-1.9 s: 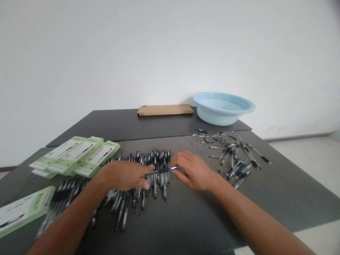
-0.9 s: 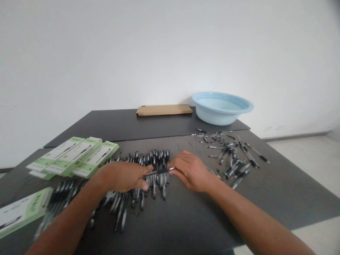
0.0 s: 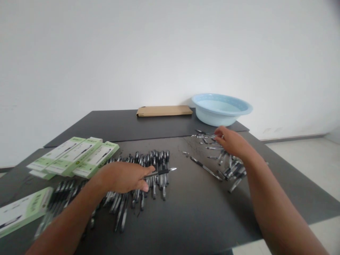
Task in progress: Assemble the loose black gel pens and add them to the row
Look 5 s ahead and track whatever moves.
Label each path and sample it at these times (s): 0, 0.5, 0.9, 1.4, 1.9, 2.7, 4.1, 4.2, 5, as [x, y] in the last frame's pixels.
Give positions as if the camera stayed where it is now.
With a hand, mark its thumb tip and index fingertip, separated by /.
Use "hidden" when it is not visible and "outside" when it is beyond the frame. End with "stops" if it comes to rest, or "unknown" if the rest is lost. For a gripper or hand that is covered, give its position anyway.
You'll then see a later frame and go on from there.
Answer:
black gel pen: [158, 173] [158, 173] [158, 172] [159, 172] [160, 173] [162, 174] [161, 179] [162, 179] [169, 169]
clear pen cap with black clip: hidden [209, 154] [201, 142] [185, 165] [180, 168] [178, 170] [176, 176] [176, 176] [181, 158]
left hand: [146, 186]/[152, 169] [146, 187]/[152, 170] [145, 188]/[152, 170] [149, 186]/[154, 169] [149, 188]/[156, 171] [151, 190]/[155, 174] [145, 188]/[155, 168] [145, 189]/[155, 168] [161, 191]/[164, 162]
right hand: [216, 138]/[215, 135] [214, 158]/[213, 157] [204, 145]/[204, 144] [186, 168]/[181, 167] [181, 173]/[176, 171] [175, 175]/[172, 175] [174, 181]/[170, 179] [174, 181]/[170, 179] [178, 160]/[175, 162]

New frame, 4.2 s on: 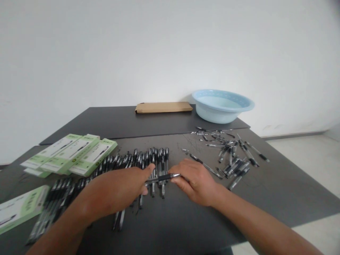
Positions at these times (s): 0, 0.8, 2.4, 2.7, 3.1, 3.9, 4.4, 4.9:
black gel pen: [160, 178] [167, 167] hidden hidden hidden hidden hidden hidden
black gel pen: [206, 166] [206, 166] [197, 161] [188, 153] [178, 154] [187, 161] stops
clear pen cap with black clip: [175, 175] [180, 156] hidden hidden hidden hidden hidden hidden
left hand: [142, 188]/[153, 166] [159, 190]/[162, 160] unknown
right hand: [173, 180]/[168, 178] [177, 159]/[174, 160] [195, 160]/[197, 158] [184, 151]/[184, 149] [171, 152]/[172, 156] [206, 137]/[205, 137] [225, 145]/[223, 145] [194, 144]/[191, 146]

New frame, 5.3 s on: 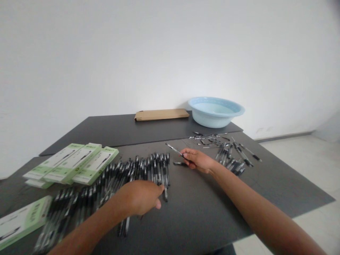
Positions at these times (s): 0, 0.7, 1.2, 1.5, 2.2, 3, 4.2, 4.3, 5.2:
black gel pen: [178, 152] [161, 174] [158, 175] [157, 172] [157, 172] [154, 171] [154, 175] [155, 176] [155, 171]
small silver pen tip cone: hidden hidden hidden hidden hidden hidden hidden [200, 141] [178, 156]
right hand: [183, 155]/[181, 156] [168, 176]/[162, 180] [166, 176]/[160, 173] [181, 157]/[178, 158] [172, 168]/[173, 169] [169, 172]/[168, 160] [200, 144]/[200, 144] [201, 143]/[200, 143] [180, 157]/[179, 156]

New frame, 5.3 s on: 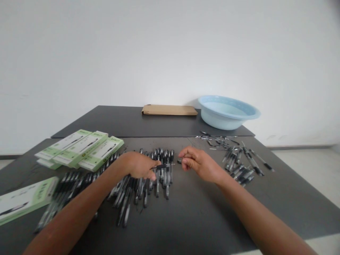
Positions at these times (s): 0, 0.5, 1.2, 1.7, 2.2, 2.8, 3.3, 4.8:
black gel pen: [158, 167] [158, 168] [160, 169] [159, 170] [159, 171] [160, 171] [160, 174] [161, 175]
small silver pen tip cone: [180, 159] [176, 165] [174, 168] [173, 168] [172, 169] [174, 170] [174, 172] [174, 175]
left hand: [154, 179]/[160, 164] [155, 180]/[160, 171] [154, 181]/[159, 172] [154, 182]/[160, 168] [155, 183]/[160, 168] [155, 184]/[160, 170] [155, 186]/[160, 173] [155, 187]/[160, 176]
right hand: [183, 160]/[181, 159] [179, 166]/[177, 166] [176, 171]/[175, 169] [174, 171]/[174, 169] [173, 172]/[173, 172] [175, 176]/[175, 170] [175, 178]/[174, 167] [173, 180]/[175, 177]

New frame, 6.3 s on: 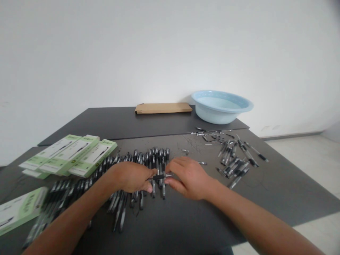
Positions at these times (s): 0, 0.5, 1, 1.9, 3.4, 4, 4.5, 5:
clear pen cap with black clip: hidden hidden hidden hidden hidden [224, 134] [196, 135] [176, 161]
small silver pen tip cone: [168, 175] hidden hidden hidden [169, 179] [170, 181] [168, 172] [166, 168]
left hand: [149, 189]/[155, 178] [149, 189]/[155, 180] [150, 189]/[155, 180] [148, 187]/[154, 178] [149, 189]/[156, 175] [149, 192]/[156, 178] [148, 186]/[154, 172] [148, 182]/[153, 169]
right hand: [166, 182]/[168, 177] [166, 181]/[171, 181] [165, 181]/[171, 181] [168, 176]/[170, 176] [221, 141]/[220, 140] [225, 137]/[224, 136] [200, 136]/[196, 134] [179, 161]/[177, 159]

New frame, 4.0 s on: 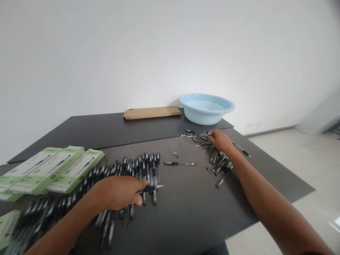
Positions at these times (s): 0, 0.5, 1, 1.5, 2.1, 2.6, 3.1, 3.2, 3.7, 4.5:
black gel pen: [145, 189] [143, 182] [143, 178] [143, 177] [143, 179] [143, 180] [142, 183] [142, 183] [141, 185] [152, 174]
clear pen cap with black clip: [210, 135] [183, 139] [165, 165] [162, 171] [160, 173] [159, 174] [157, 178] [158, 178] [157, 180] [164, 166]
small silver pen tip cone: [160, 186] [158, 177] [156, 174] [156, 173] [156, 175] [157, 175] [156, 178] [156, 179] [156, 182] hidden
left hand: [137, 200]/[146, 185] [137, 195]/[143, 179] [137, 190]/[143, 176] [138, 191]/[143, 180] [139, 192]/[144, 181] [138, 193]/[144, 175] [135, 192]/[144, 170] [134, 192]/[143, 170] [134, 193]/[143, 173] [143, 191]/[147, 164]
right hand: [211, 137]/[211, 136] [186, 138]/[183, 137] [167, 165]/[166, 163] [163, 171]/[162, 170] [161, 176]/[159, 173] [158, 179]/[157, 176] [158, 182]/[157, 180] [158, 183]/[157, 181] [157, 186]/[156, 183] [158, 169]/[160, 169]

